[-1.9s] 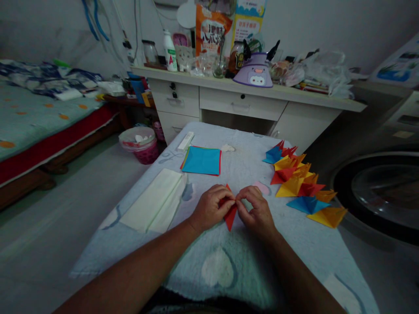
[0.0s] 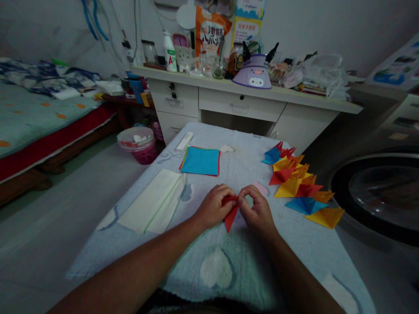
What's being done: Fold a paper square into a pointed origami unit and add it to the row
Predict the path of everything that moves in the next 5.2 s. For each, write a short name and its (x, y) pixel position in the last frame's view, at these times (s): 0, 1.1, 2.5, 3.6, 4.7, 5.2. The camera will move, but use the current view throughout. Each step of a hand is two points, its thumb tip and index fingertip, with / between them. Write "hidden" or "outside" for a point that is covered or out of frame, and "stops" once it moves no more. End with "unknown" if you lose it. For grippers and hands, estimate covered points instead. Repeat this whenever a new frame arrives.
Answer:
red folded origami unit: (230, 210) (231, 204) (271, 205) (286, 204) (294, 201) (296, 199)
left hand: (234, 203)/(234, 202) (233, 199)/(233, 198) (227, 200)/(231, 189) (228, 202)/(231, 191) stops
right hand: (240, 198)/(240, 201) (239, 198)/(240, 190) (288, 201)/(283, 192) (290, 209)/(296, 218) (301, 205)/(299, 207) (302, 203)/(300, 209)

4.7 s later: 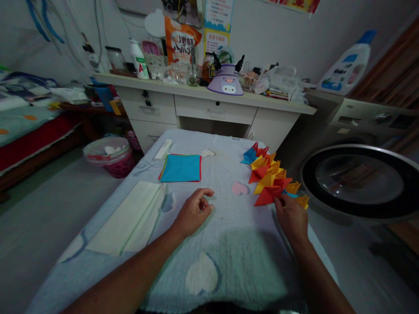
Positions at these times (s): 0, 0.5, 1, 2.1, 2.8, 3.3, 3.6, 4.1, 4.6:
blue paper square: (182, 168) (182, 168) (182, 168) (182, 168) (182, 169) (182, 168) (182, 169) (208, 167) (216, 202)
left hand: (211, 207)/(213, 196) (211, 208)/(213, 196) (211, 207)/(214, 196) (198, 194)/(200, 194) (194, 191)/(196, 191) (194, 191)/(196, 191) (194, 191)/(195, 191) (190, 190)/(186, 184) (196, 196)/(194, 184)
right hand: (276, 198)/(275, 200) (277, 196)/(277, 201) (277, 196)/(276, 203) (210, 194)/(207, 187) (194, 183)/(191, 175) (191, 182)/(189, 177) (193, 183)/(189, 177) (225, 163)/(226, 161) (232, 186)/(233, 181)

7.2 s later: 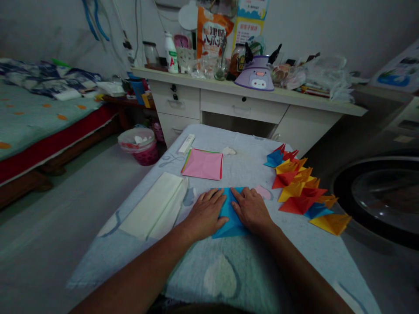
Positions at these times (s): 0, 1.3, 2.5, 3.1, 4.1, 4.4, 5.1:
blue paper square: (231, 211) (234, 210) (238, 206) (238, 208) (238, 208) (239, 207) (242, 209)
left hand: (226, 220)/(228, 198) (224, 208)/(227, 205) (222, 206)/(222, 189) (224, 208)/(228, 205) (226, 205)/(224, 199) (226, 206)/(227, 202) (231, 203)/(228, 203)
right hand: (232, 202)/(231, 188) (256, 231)/(244, 213) (252, 207)/(259, 193) (250, 209)/(251, 204) (255, 210)/(259, 192) (256, 207)/(261, 191) (261, 205)/(262, 208)

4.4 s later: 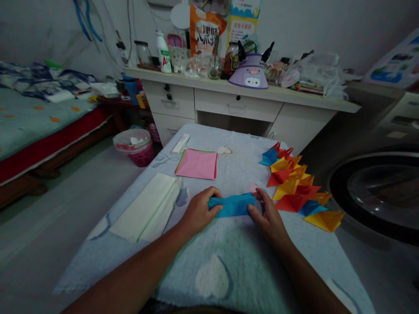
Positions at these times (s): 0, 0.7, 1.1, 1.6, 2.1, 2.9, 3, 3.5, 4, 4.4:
left hand: (220, 206)/(220, 201) (225, 203)/(221, 202) (224, 202)/(220, 204) (222, 199)/(218, 203) (221, 198)/(217, 201) (216, 201)/(217, 202) (216, 202)/(218, 201) (219, 203)/(222, 198) (227, 216)/(226, 208) (224, 223)/(225, 207)
right hand: (250, 206)/(256, 189) (254, 203)/(255, 206) (258, 203)/(257, 206) (259, 202)/(259, 207) (260, 200)/(261, 208) (249, 201)/(249, 204) (248, 201)/(249, 203) (248, 202)/(250, 196) (235, 211)/(240, 205) (230, 216)/(241, 205)

